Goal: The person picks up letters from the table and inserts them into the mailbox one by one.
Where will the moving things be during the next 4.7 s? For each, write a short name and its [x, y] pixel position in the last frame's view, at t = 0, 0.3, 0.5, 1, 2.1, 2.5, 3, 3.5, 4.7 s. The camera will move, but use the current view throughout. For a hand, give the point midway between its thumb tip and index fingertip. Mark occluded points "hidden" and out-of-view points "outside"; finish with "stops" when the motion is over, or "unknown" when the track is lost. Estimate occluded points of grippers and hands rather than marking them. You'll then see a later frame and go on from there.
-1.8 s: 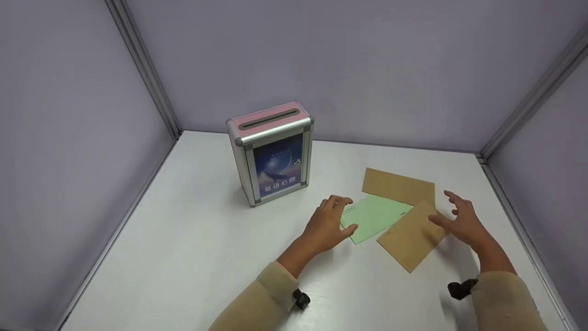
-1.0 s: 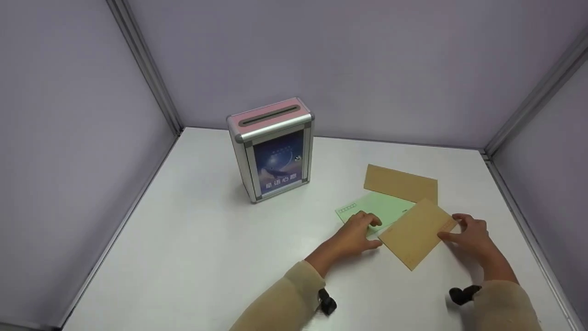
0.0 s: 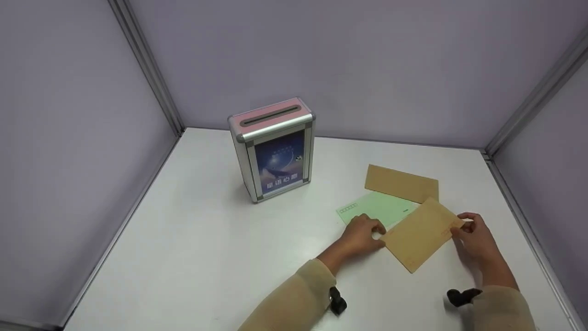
brown paper envelope: [421, 234] [422, 234] [423, 233] [425, 231] [421, 204] [410, 197] [388, 206] [374, 209] [352, 189]
left hand: [384, 236] [384, 236] [384, 236] [383, 236] [379, 225] [372, 220] [366, 206] [359, 190] [334, 179]
right hand: [453, 221] [455, 222] [455, 221] [459, 215] [456, 176] [441, 168] [412, 172] [397, 173] [373, 178]

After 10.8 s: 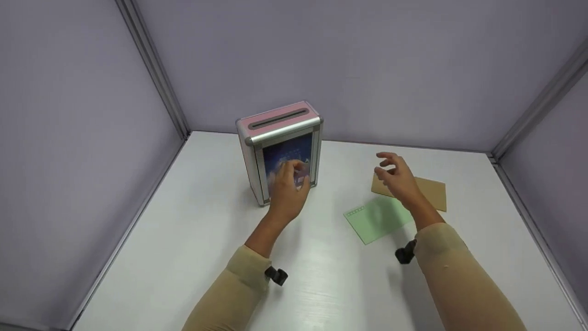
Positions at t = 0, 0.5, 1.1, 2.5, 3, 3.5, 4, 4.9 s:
light green envelope: [381, 217] [381, 217] [381, 217] [381, 222] [381, 223] [381, 223] [374, 227] [370, 210]
left hand: [307, 170] [332, 196] [349, 214] [347, 222] [348, 219] [345, 217] [337, 224] [330, 228]
right hand: [376, 160] [408, 188] [420, 211] [419, 213] [419, 212] [418, 213] [414, 217] [404, 191]

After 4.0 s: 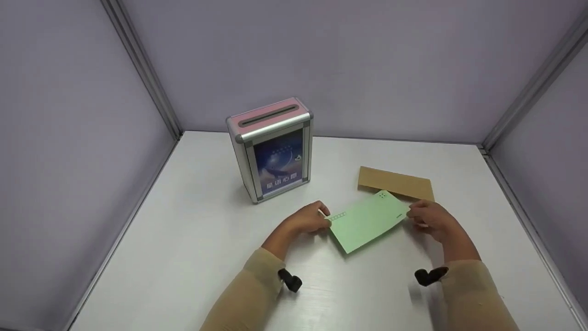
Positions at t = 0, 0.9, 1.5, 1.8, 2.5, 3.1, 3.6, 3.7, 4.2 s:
light green envelope: [367, 221] [362, 204] [352, 194] [349, 196] [342, 198] [334, 193] [329, 181] [328, 179] [316, 164]
left hand: [330, 219] [324, 223] [325, 217] [327, 209] [323, 187] [317, 178] [308, 168] [307, 166] [293, 152]
right hand: [406, 209] [395, 184] [380, 167] [376, 167] [367, 172] [363, 168] [356, 167] [355, 165] [345, 150]

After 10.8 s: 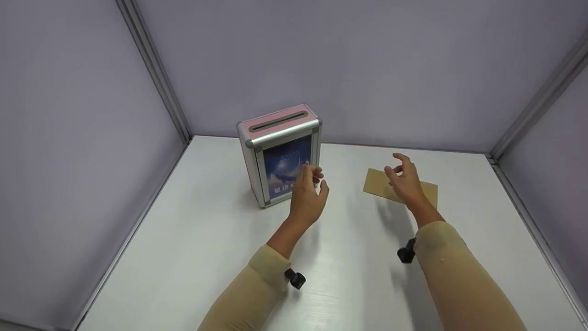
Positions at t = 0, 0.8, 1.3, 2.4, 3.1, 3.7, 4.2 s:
left hand: [324, 175] [351, 191] [360, 191] [362, 193] [362, 195] [361, 196] [359, 200]
right hand: [389, 160] [441, 197] [433, 205] [431, 203] [436, 204] [436, 208] [429, 208]

